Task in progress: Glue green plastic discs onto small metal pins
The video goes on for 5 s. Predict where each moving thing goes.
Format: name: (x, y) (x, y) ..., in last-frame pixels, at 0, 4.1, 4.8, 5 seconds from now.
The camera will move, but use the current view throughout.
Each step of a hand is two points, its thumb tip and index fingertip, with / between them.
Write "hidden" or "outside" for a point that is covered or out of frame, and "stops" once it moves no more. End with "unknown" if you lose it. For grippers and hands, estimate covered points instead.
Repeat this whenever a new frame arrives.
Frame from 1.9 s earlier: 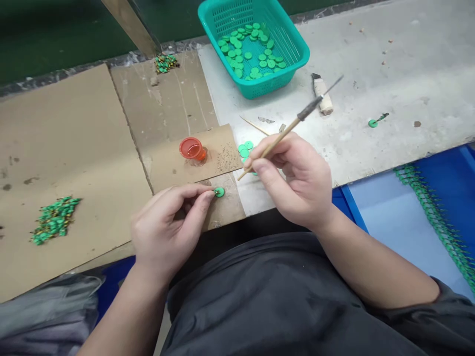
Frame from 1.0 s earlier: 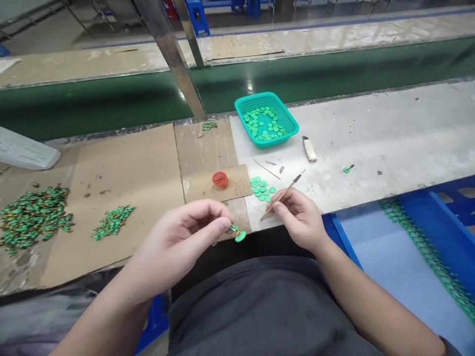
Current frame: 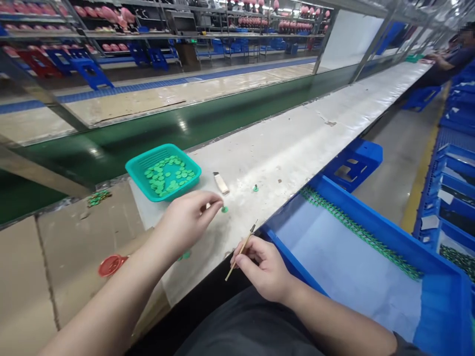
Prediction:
wooden glue applicator stick: (242, 250) (146, 301) (105, 345) (99, 346)
pin with green disc attached: (224, 208) (246, 196) stops
left hand: (221, 203)/(219, 210) outside outside outside
right hand: (230, 258)/(232, 261) (134, 311)/(132, 326) outside outside

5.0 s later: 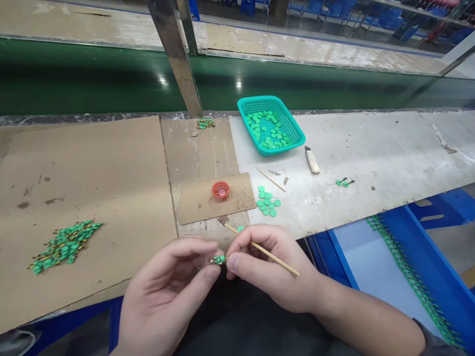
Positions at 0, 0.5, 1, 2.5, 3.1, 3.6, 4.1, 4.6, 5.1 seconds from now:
wooden glue applicator stick: (260, 248) (274, 233) (275, 176) (257, 214) (249, 248) (259, 215) (260, 225) (261, 236) (269, 222)
small green and gold pin: (218, 260) (208, 247) hidden hidden hidden hidden hidden hidden hidden
left hand: (215, 261)/(213, 256) (206, 245)/(207, 250) (220, 250)/(227, 249) (230, 256)/(235, 252) (225, 260)/(237, 251) (228, 261)/(239, 251) (230, 263)/(241, 251) (235, 267)/(243, 253) (234, 264)/(240, 254)
right hand: (209, 281)/(230, 272) (248, 227)/(242, 229) (250, 180)/(238, 182) (224, 217)/(228, 221) (227, 242)/(232, 242) (243, 214)/(237, 217) unknown

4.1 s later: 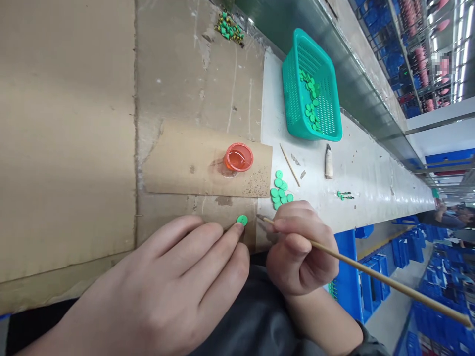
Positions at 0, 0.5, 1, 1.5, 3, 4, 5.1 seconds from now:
wooden glue applicator stick: (336, 248) (337, 268) (343, 242) (300, 220) (301, 222) (311, 224) (391, 213)
green plastic disc: (243, 220) (242, 221) (242, 220) (245, 222) (258, 216) (265, 216) (253, 229)
left hand: (224, 268)/(240, 252) (226, 271)/(242, 255) (222, 265)/(236, 255) (226, 258)/(235, 254) (236, 252)/(244, 248) (244, 249)/(248, 249) (228, 260)/(239, 260)

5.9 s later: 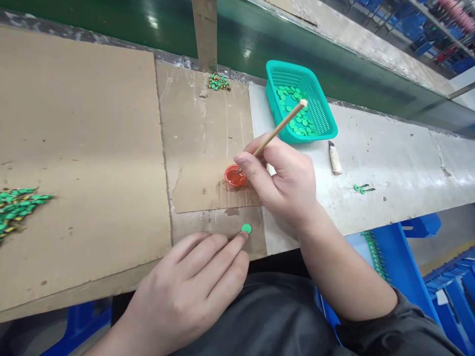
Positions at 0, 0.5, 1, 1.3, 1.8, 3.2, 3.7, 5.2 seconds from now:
wooden glue applicator stick: (272, 136) (314, 159) (323, 202) (295, 184) (320, 236) (323, 175) (274, 141) (315, 227)
right hand: (235, 156)/(247, 176) (263, 170)/(261, 190) (273, 205)/(270, 207) (257, 192)/(256, 201) (261, 235)/(261, 240) (265, 183)/(259, 191) (233, 158)/(244, 177) (262, 232)/(264, 242)

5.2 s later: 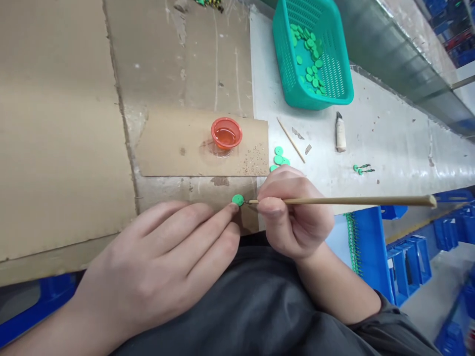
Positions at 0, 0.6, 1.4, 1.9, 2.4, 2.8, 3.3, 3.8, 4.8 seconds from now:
wooden glue applicator stick: (332, 201) (332, 200) (363, 213) (331, 167) (318, 172) (318, 177) (318, 176) (310, 183) (261, 165)
small green and gold pin: hidden hidden hidden (223, 209) (239, 197) (238, 197) (238, 196) (239, 199) hidden
left hand: (222, 237)/(231, 232) (222, 238)/(231, 230) (220, 235)/(226, 233) (214, 210)/(220, 207) (236, 203)/(232, 197) (230, 202)/(232, 199) (231, 202)/(233, 202) (228, 209)/(241, 204) (225, 208)/(239, 205)
right hand: (259, 204)/(258, 217) (254, 206)/(256, 220) (299, 192)/(286, 179) (307, 188)/(317, 185) (306, 190)/(305, 191) (310, 192)/(308, 191) (309, 192)/(310, 191) (309, 197)/(301, 195) (272, 196)/(260, 198)

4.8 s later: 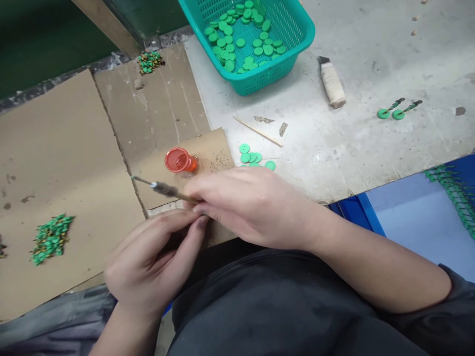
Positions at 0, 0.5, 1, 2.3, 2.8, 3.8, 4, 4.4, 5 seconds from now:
wooden glue applicator stick: (169, 191) (189, 193) (192, 185) (199, 175) (193, 176) (196, 190) (191, 196) (186, 207) (295, 160)
right hand: (202, 211)/(181, 219) (207, 208)/(186, 212) (203, 216)/(200, 218) (206, 204)/(196, 207) (207, 204)/(198, 213) (208, 212)/(188, 215) (208, 218)/(189, 217) (206, 218)/(187, 221) (264, 193)/(260, 196)

